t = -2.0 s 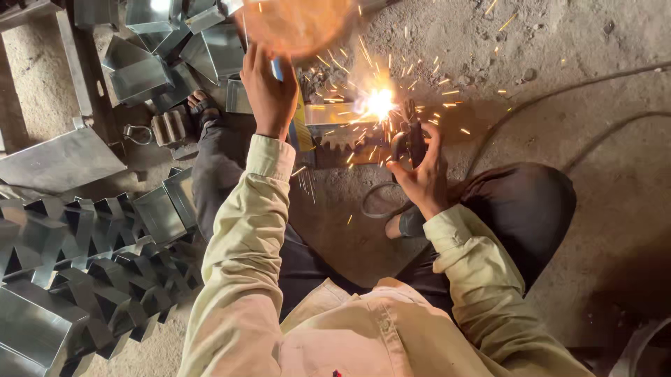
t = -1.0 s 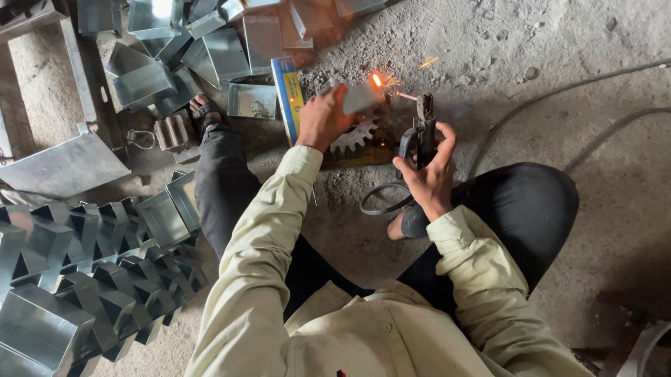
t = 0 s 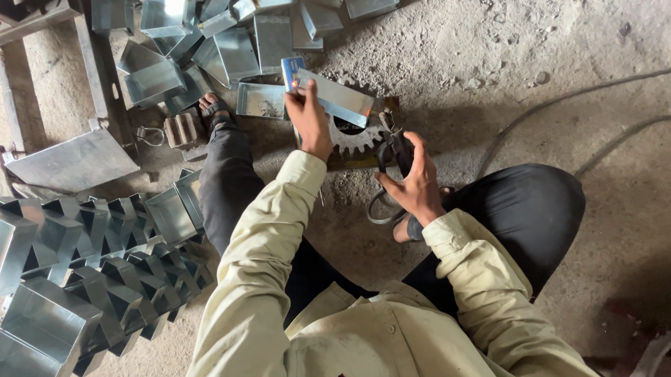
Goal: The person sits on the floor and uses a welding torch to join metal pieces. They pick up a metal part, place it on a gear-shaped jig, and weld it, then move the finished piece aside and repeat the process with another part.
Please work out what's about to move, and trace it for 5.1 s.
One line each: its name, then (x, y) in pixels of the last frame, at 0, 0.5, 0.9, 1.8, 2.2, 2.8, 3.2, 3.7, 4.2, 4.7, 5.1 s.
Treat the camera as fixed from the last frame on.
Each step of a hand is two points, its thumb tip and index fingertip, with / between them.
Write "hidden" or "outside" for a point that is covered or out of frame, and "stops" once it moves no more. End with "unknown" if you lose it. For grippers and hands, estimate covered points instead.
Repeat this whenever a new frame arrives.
black welding electrode holder: (397, 145) (396, 145) (395, 144) (398, 145) (417, 132) (419, 140) (407, 146) (403, 145) (414, 141) (410, 138) (405, 138)
folded sheet metal tray: (193, 198) (193, 198) (193, 198) (193, 198) (193, 198) (193, 202) (192, 204) (196, 202) (61, 68) (351, 108) (356, 113)
left hand: (309, 82)/(305, 94) (250, 71)/(252, 83) (252, 70)/(253, 83) (258, 72)/(259, 83) (309, 92)/(311, 102) outside (212, 209)/(185, 202) (228, 197)/(226, 196) (124, 100)/(40, 91) (333, 120)/(353, 89) (347, 126)/(360, 93)
right hand: (379, 173)/(408, 132) (378, 172)/(405, 133) (374, 171)/(403, 132) (379, 173)/(404, 135) (392, 160)/(430, 124) (392, 162)/(431, 128) (387, 168)/(420, 131) (384, 168)/(415, 130) (388, 162)/(428, 131) (385, 160)/(426, 126) (381, 159)/(419, 124)

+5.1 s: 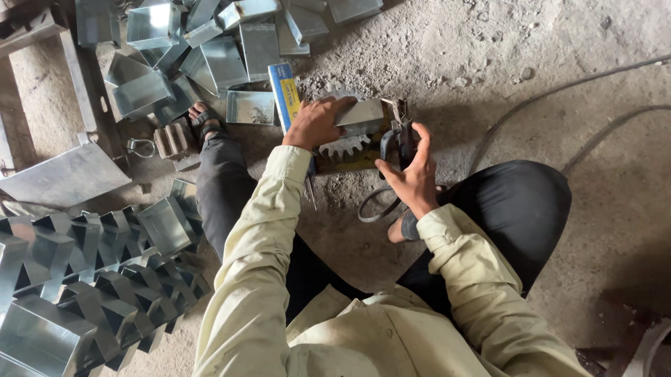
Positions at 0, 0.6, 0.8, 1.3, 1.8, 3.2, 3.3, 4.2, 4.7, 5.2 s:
black welding electrode holder: (402, 138) (399, 132) (400, 131) (401, 132) (415, 126) (402, 136) (403, 135) (414, 127) (415, 133) (414, 135)
folded sheet metal tray: (351, 115) (339, 119) (339, 119) (339, 119) (339, 119) (341, 101) (342, 100) (341, 99) (331, 99) (347, 91)
left hand: (342, 128)/(354, 95) (255, 58)/(258, 59) (247, 57)/(250, 60) (249, 61)/(252, 63) (291, 76)/(288, 68) (334, 97)/(332, 113) (331, 94)/(329, 111) (318, 98)/(326, 112) (342, 103)/(342, 96) (356, 94)/(356, 94)
right hand: (379, 161)/(415, 123) (374, 157)/(411, 121) (375, 156)/(411, 121) (378, 158)/(411, 122) (386, 151)/(426, 119) (381, 162)/(412, 126) (382, 161)/(411, 126) (388, 153)/(428, 120) stops

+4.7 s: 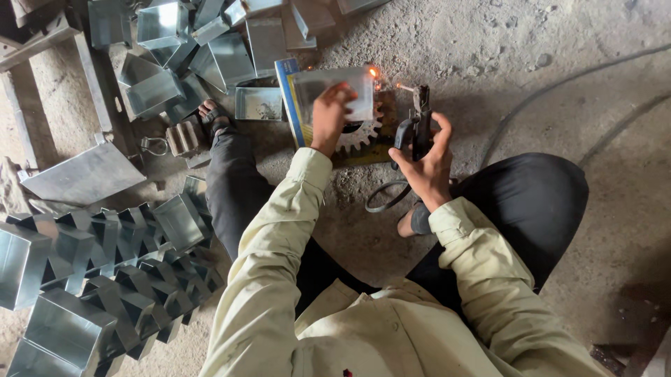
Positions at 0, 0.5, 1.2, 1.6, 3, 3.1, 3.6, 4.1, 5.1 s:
black welding electrode holder: (420, 124) (420, 126) (413, 119) (408, 122) (439, 111) (431, 114) (426, 120) (412, 129) (408, 134)
folded sheet metal tray: (335, 92) (351, 83) (356, 99) (349, 106) (349, 106) (349, 106) (347, 88) stops
left hand: (347, 96)/(347, 89) (360, 86)/(360, 87) (354, 85)/(355, 71) (290, 68)/(292, 57) (329, 88)/(317, 70) (360, 106)/(341, 70) (345, 85)/(337, 88) (345, 81)/(325, 88) (250, 71)/(247, 81)
right hand: (393, 150)/(433, 115) (396, 150)/(436, 114) (386, 146)/(425, 106) (384, 146)/(421, 108) (409, 132)/(455, 98) (404, 137)/(447, 102) (401, 143)/(440, 113) (391, 156)/(426, 121) (386, 159)/(419, 121)

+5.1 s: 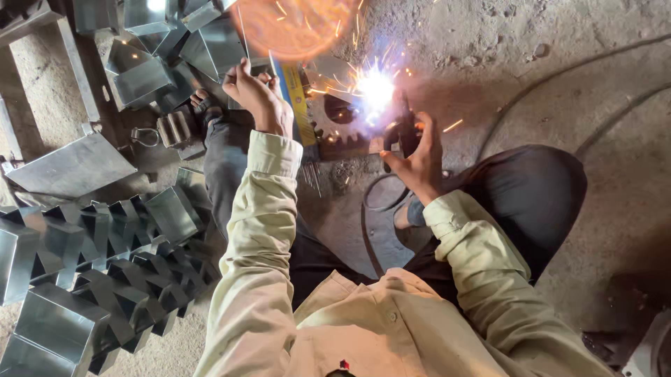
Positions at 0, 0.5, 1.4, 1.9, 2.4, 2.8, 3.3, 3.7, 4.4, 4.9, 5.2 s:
black welding electrode holder: (405, 126) (418, 115) (437, 144) (433, 127) (415, 133) (424, 138) (429, 141) (417, 119) (401, 112) stops
folded sheet metal tray: (174, 215) (174, 215) (174, 215) (162, 230) (184, 226) (148, 182) (263, 51) (349, 109) (341, 100) stops
left hand: (241, 60)/(238, 70) (298, 75)/(295, 83) (151, 161)/(148, 152) (222, 216)/(212, 216) (221, 217)/(218, 217) (138, 188)/(125, 170) (265, 57)/(265, 43) (340, 91)/(340, 86) (308, 53)/(310, 44) (302, 49)/(306, 40) (300, 49)/(305, 42)
right hand: (382, 152)/(416, 112) (390, 140)/(429, 110) (437, 129)/(433, 130) (430, 121)/(434, 118) (409, 134)/(418, 125) (415, 143)/(427, 130) (420, 142)/(435, 122) (394, 138)/(429, 108) (377, 138)/(411, 99) stops

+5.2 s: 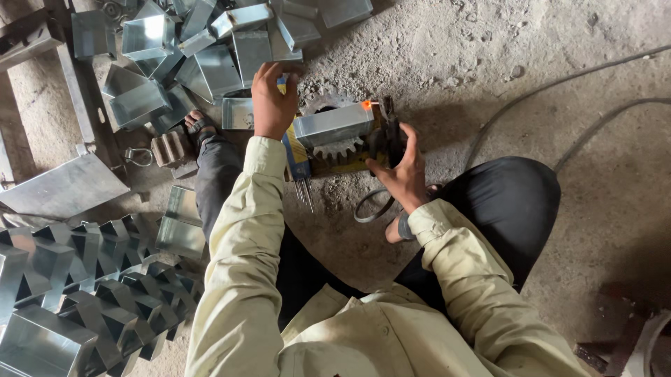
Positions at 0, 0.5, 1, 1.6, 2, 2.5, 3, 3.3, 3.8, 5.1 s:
black welding electrode holder: (391, 134) (392, 131) (400, 126) (397, 129) (396, 133) (390, 137) (392, 136) (395, 136) (405, 127) (397, 132)
folded sheet metal tray: (334, 125) (334, 125) (334, 125) (321, 98) (321, 104) (331, 104) (334, 100) (334, 100) (334, 100) (346, 118)
left hand: (293, 76)/(298, 70) (287, 69)/(281, 69) (281, 63)/(283, 60) (332, 97)/(319, 93) (316, 96)/(310, 92) (329, 102)/(323, 111) (257, 68)/(251, 85) (259, 70)/(252, 84) (293, 84)/(294, 98) (345, 105)/(346, 104)
right hand: (369, 160)/(399, 123) (369, 159)/(401, 124) (376, 153)/(410, 119) (373, 157)/(408, 122) (374, 160)/(408, 126) (372, 164)/(403, 128) (373, 164)/(403, 130) (373, 164)/(403, 131) (381, 155)/(416, 122) (376, 161)/(409, 125)

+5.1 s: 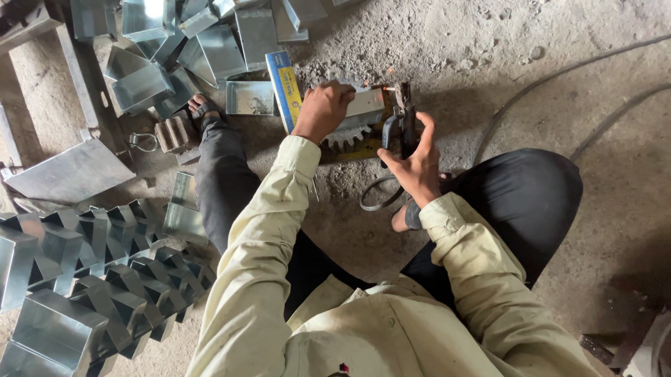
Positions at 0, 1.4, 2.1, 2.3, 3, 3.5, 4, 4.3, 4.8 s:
folded sheet metal tray: (351, 107) (336, 110) (339, 72) (339, 84) (343, 89) stops
left hand: (351, 93)/(352, 92) (265, 65)/(260, 44) (348, 86)/(337, 76) (339, 81)/(337, 81) (343, 84)/(342, 90) (348, 97)/(353, 101) (327, 84)/(328, 85) stops

